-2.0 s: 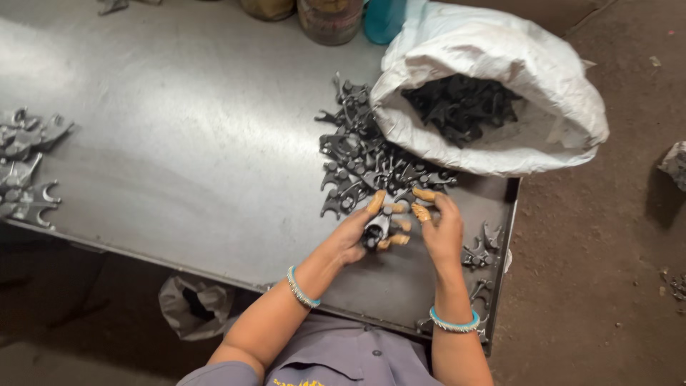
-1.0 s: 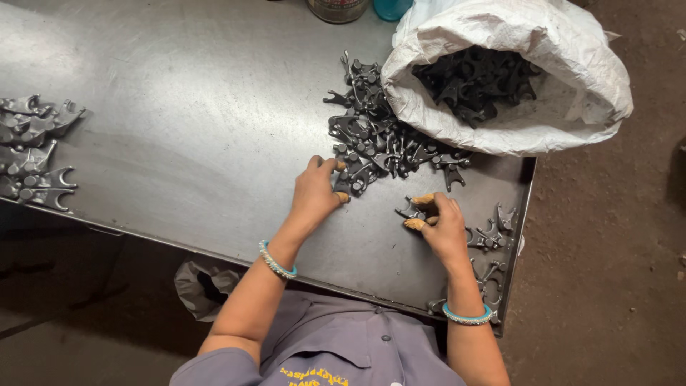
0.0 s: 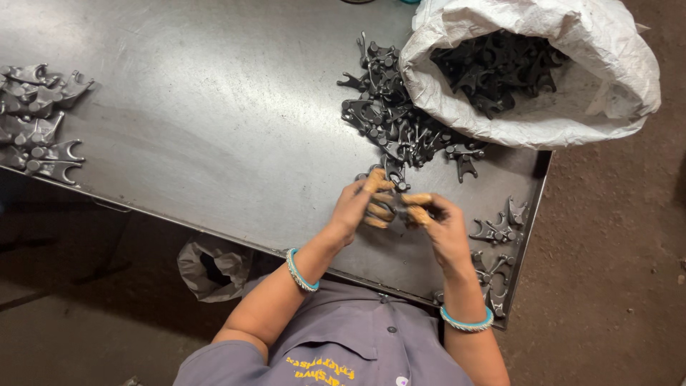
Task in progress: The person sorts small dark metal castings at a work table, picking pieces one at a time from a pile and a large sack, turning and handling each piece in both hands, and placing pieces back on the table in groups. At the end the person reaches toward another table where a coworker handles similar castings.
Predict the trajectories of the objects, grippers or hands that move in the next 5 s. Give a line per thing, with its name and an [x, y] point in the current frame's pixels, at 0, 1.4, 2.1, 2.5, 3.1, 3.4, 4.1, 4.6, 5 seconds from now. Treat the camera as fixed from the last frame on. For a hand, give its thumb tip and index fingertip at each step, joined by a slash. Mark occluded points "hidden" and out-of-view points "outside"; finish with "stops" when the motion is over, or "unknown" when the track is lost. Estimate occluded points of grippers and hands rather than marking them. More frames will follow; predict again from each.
dark forked metal casting: [392, 204] [368, 206] hidden hidden hidden hidden hidden hidden hidden
dark forked metal casting: hidden [412, 196] [416, 197] [373, 200] hidden hidden hidden hidden hidden
dark forked metal casting: hidden hidden hidden [429, 190] [424, 204] [428, 204] [375, 188] hidden hidden
dark forked metal casting: hidden hidden hidden hidden [403, 171] [403, 171] [403, 167] [428, 197] [427, 198]
bunch of dark metal castings: hidden hidden hidden [371, 202] [372, 205] [385, 223] [370, 194] [351, 190] [365, 196]
left hand: [377, 182]/[388, 185] [374, 177]/[392, 187] [388, 191]/[393, 186] [376, 172]/[393, 181] [390, 191]/[393, 186] [403, 205]/[404, 212] [376, 166]/[390, 171] [354, 165]/[366, 170] [370, 175]/[382, 179]
right hand: [413, 208]/[412, 198] [408, 204]/[416, 188] [432, 211]/[441, 190] [410, 194]/[418, 177] [431, 214]/[443, 188] [435, 213]/[439, 186] [406, 172]/[412, 162] [441, 210]/[451, 192] [432, 196]/[437, 176]

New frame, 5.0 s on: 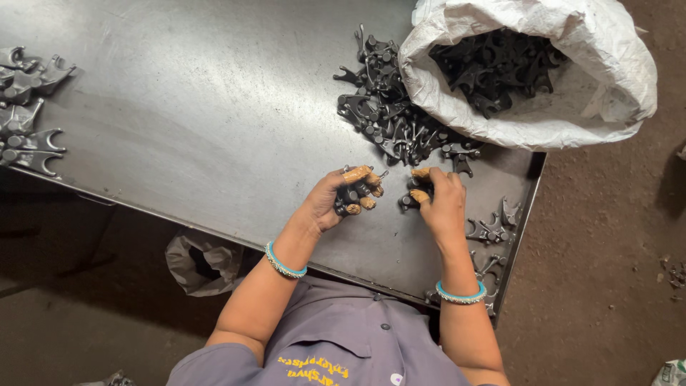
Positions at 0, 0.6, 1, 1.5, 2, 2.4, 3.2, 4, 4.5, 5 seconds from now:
dark forked metal casting: [416, 195] [419, 198] [359, 192] [355, 187] hidden hidden hidden hidden hidden hidden
dark forked metal casting: hidden hidden [415, 201] [437, 201] [499, 137] hidden hidden hidden hidden hidden
bunch of dark metal castings: [353, 193] [369, 203] [353, 196] [349, 191] [458, 82] hidden hidden hidden hidden hidden
dark forked metal casting: hidden hidden hidden hidden hidden hidden [400, 202] [376, 219] [350, 193] [364, 189]
dark forked metal casting: hidden hidden hidden hidden hidden hidden hidden hidden [412, 205] [440, 189]
left hand: [358, 171]/[371, 176] [381, 186]/[392, 182] [354, 164]/[373, 175] [348, 159]/[367, 171] [473, 76]/[456, 44] [381, 100]/[374, 56] [380, 191]/[377, 140] [370, 192]/[383, 198] [371, 189]/[366, 179] [385, 189]/[391, 177]
right hand: [421, 193]/[427, 174] [440, 196]/[435, 180] [418, 207]/[415, 184] [449, 208]/[452, 185] [494, 107]/[507, 100] [423, 155]/[441, 125] [398, 221]/[415, 196] [405, 212]/[403, 198] [403, 212]/[416, 199] [456, 192]/[443, 184]

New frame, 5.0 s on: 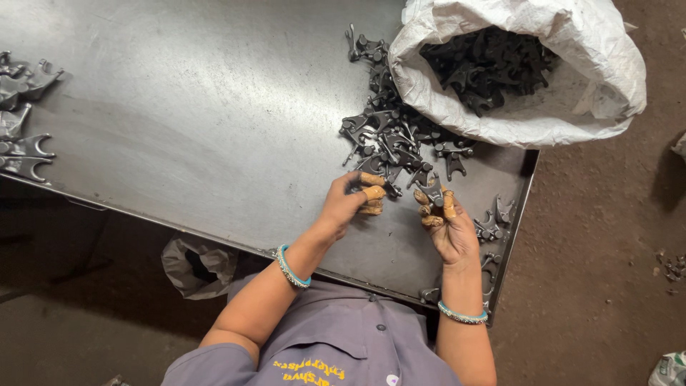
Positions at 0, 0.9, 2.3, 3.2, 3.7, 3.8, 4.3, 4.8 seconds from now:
dark forked metal casting: [432, 192] [431, 194] [365, 205] hidden hidden hidden hidden hidden
dark forked metal casting: hidden hidden [429, 183] [407, 189] [359, 204] [358, 202] [369, 203] hidden
dark forked metal casting: hidden hidden hidden hidden [396, 165] [400, 171] [435, 186] [404, 195]
left hand: [376, 192]/[382, 180] [364, 183]/[382, 180] [367, 185]/[383, 190] [370, 187]/[390, 190] [352, 182]/[375, 188] [350, 181]/[372, 185] [360, 180]/[386, 187] [354, 180]/[383, 187]
right hand: [447, 195]/[434, 186] [426, 205]/[441, 183] [427, 191]/[439, 177] [423, 195]/[416, 187] [394, 173]/[402, 154] [394, 174]/[404, 159] [448, 196]/[441, 177] [407, 192]/[403, 175]

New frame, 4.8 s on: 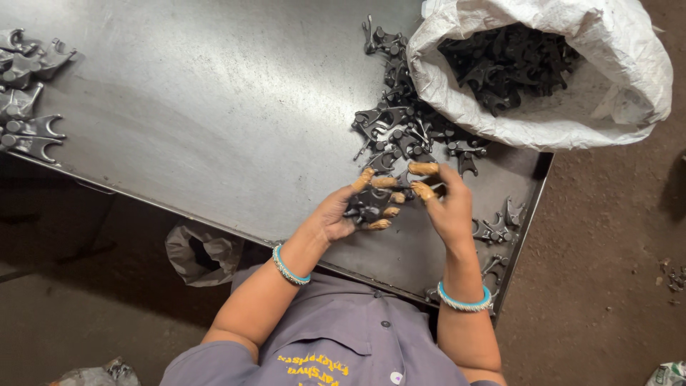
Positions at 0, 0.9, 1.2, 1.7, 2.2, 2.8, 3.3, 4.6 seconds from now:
dark forked metal casting: [413, 191] [368, 178] [369, 184] [372, 183] hidden hidden hidden hidden
dark forked metal casting: hidden [438, 195] [441, 205] [434, 202] [400, 204] hidden hidden hidden
bunch of dark metal castings: [368, 206] [361, 189] [362, 191] [364, 192] [380, 221] [498, 65] hidden hidden
dark forked metal casting: hidden [406, 199] [406, 199] [406, 199] [406, 199] [406, 199] [408, 190] [360, 188]
left hand: [363, 174]/[392, 182] [351, 161]/[376, 166] [353, 162]/[375, 170] [356, 164]/[380, 169] [381, 191]/[402, 198] outside/[518, 0] [370, 180]/[370, 119] [367, 160]/[379, 164]
right hand: [415, 188]/[413, 171] [427, 204]/[440, 183] [446, 217]/[456, 187] [452, 201]/[440, 188] [388, 214]/[399, 193] [411, 208]/[432, 179] [412, 202]/[424, 179] [414, 189]/[417, 169]

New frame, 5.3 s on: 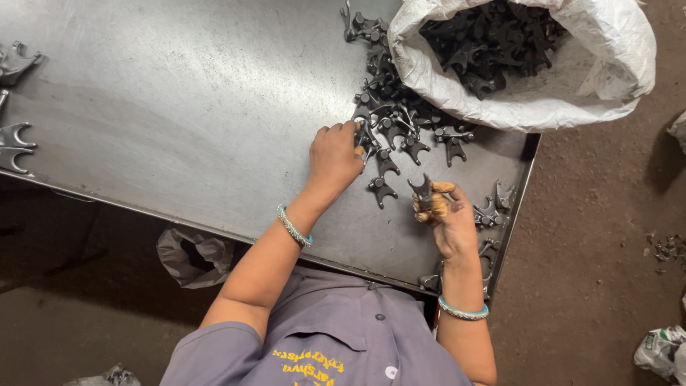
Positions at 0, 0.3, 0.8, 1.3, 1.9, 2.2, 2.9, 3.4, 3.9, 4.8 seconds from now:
dark forked metal casting: [423, 194] [429, 198] [345, 174] hidden hidden hidden hidden hidden hidden hidden
dark forked metal casting: [382, 191] [382, 191] [382, 191] [396, 193] [399, 200] [354, 188] hidden hidden hidden hidden
dark forked metal casting: [386, 163] [386, 163] [386, 163] [386, 163] [386, 163] [389, 164] [414, 191] [343, 178] hidden hidden
dark forked metal casting: hidden hidden hidden hidden hidden hidden hidden [382, 154] [417, 184] [427, 197]
bunch of dark metal castings: hidden hidden [344, 175] [346, 178] [362, 206] [351, 188] [354, 172] [339, 180] [355, 171] [375, 208]
left hand: [357, 150]/[354, 130] [344, 140]/[346, 122] [342, 146]/[366, 155] [362, 162]/[361, 146] [377, 175]/[384, 181] [362, 164]/[373, 160] [368, 161]/[367, 138] [340, 145]/[357, 149] [359, 143]/[367, 137] [391, 182]/[401, 194]
right hand: [432, 194]/[433, 186] [448, 194]/[437, 190] [383, 181]/[388, 164] [388, 206]/[393, 181] [410, 198]/[403, 181] [387, 183]/[395, 150] [416, 206]/[427, 184] [381, 162]/[386, 151] [409, 193]/[423, 170] [443, 197]/[434, 173]

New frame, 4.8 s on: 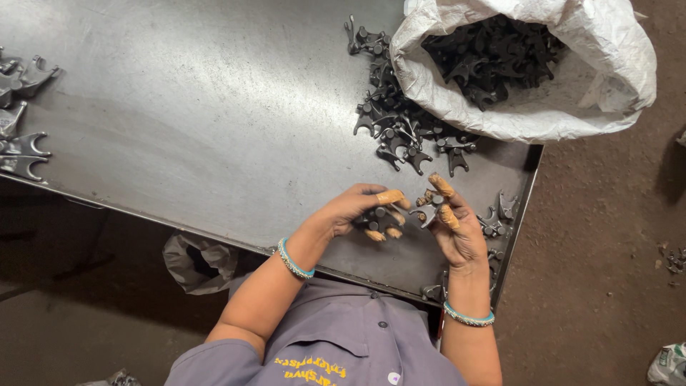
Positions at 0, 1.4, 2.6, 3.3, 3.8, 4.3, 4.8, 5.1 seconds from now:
dark forked metal casting: [430, 208] [354, 187] hidden hidden hidden hidden hidden hidden
bunch of dark metal castings: [377, 219] [347, 190] [436, 137] hidden hidden hidden hidden hidden
dark forked metal casting: hidden [407, 183] [467, 162] hidden hidden hidden hidden hidden
dark forked metal casting: hidden hidden hidden [409, 169] [410, 183] [425, 196] [398, 204] [359, 221]
cluster of dark metal castings: [368, 41] [368, 41] [368, 41] [373, 36] [382, 74] [363, 148] stops
left hand: [394, 193]/[404, 205] [343, 160]/[372, 170] [451, 96]/[462, 102] [409, 61]/outside [395, 108]/[402, 53] [390, 168]/[380, 133] [383, 206]/[387, 202] [365, 188]/[378, 194]
right hand: [446, 208]/[437, 184] [399, 199]/[413, 173] [460, 162]/[469, 149] [405, 182]/[405, 162] [403, 190]/[409, 170] [433, 207]/[440, 181] [408, 214]/[413, 197] [390, 212]/[398, 192]

